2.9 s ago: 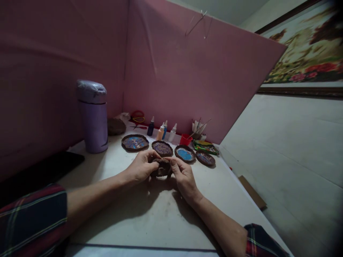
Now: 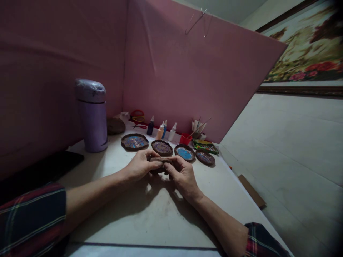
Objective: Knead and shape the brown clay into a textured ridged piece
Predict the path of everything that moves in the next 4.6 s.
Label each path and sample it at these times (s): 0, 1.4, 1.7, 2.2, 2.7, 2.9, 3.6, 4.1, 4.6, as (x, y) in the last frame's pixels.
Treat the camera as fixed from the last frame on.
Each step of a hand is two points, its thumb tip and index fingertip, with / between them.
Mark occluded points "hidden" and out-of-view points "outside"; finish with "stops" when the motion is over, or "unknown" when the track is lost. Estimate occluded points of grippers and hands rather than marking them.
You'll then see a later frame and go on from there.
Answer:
brown clay piece: (162, 163) (164, 163) (163, 163) (166, 162) (168, 162) (169, 164) (167, 164) (162, 166) (166, 163)
left hand: (166, 164)/(162, 160) (167, 166)/(169, 162) (166, 163)/(167, 161) (169, 162)/(174, 161) (167, 158)/(169, 157) (168, 159)/(168, 156) (167, 161)/(168, 160) (169, 160)/(166, 161) (167, 159)/(168, 156)
right hand: (166, 163)/(164, 161) (168, 164)/(166, 158) (163, 171)/(164, 156) (160, 173)/(167, 156) (163, 168)/(166, 156) (164, 166)/(165, 156) stops

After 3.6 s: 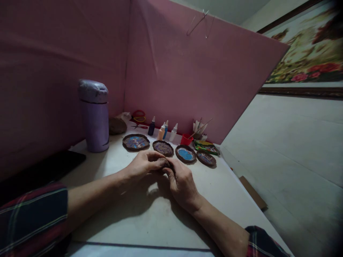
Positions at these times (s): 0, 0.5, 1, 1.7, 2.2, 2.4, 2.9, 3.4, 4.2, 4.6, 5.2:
left hand: (168, 161)/(169, 161) (170, 160)/(167, 162) (168, 159)/(169, 156) (167, 160)/(167, 161) (168, 161)/(167, 161) (168, 161)/(166, 160) (167, 158)/(165, 156) (166, 153)/(167, 163) (166, 162)/(167, 159) stops

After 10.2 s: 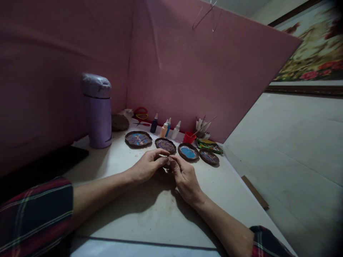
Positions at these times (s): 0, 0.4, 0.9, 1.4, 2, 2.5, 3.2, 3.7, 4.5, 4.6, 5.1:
left hand: (173, 157)/(172, 157) (173, 156)/(170, 155) (173, 158)/(173, 156) (172, 156)/(172, 153) (172, 152)/(172, 154) (170, 152)/(171, 157) (169, 151)/(171, 157) (169, 152)/(170, 159) (171, 156)/(170, 159) (170, 156)/(171, 159) (169, 158)/(170, 156)
right hand: (171, 161)/(166, 158) (170, 162)/(166, 158) (164, 171)/(165, 161) (164, 168)/(164, 159) (165, 166)/(164, 158) (165, 166)/(164, 158) (164, 167)/(165, 158) (164, 167)/(164, 157) (163, 169)/(163, 157) stops

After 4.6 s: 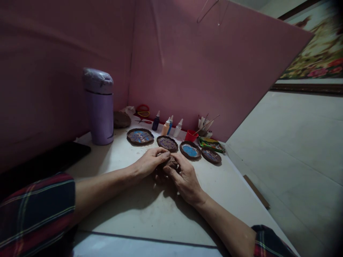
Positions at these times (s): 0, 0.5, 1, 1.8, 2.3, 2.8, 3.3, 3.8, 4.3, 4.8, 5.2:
left hand: (173, 153)/(173, 156) (172, 156)/(172, 154) (173, 155)/(173, 153) (171, 160)/(172, 156) (173, 155)/(172, 154) (175, 161)/(173, 153) stops

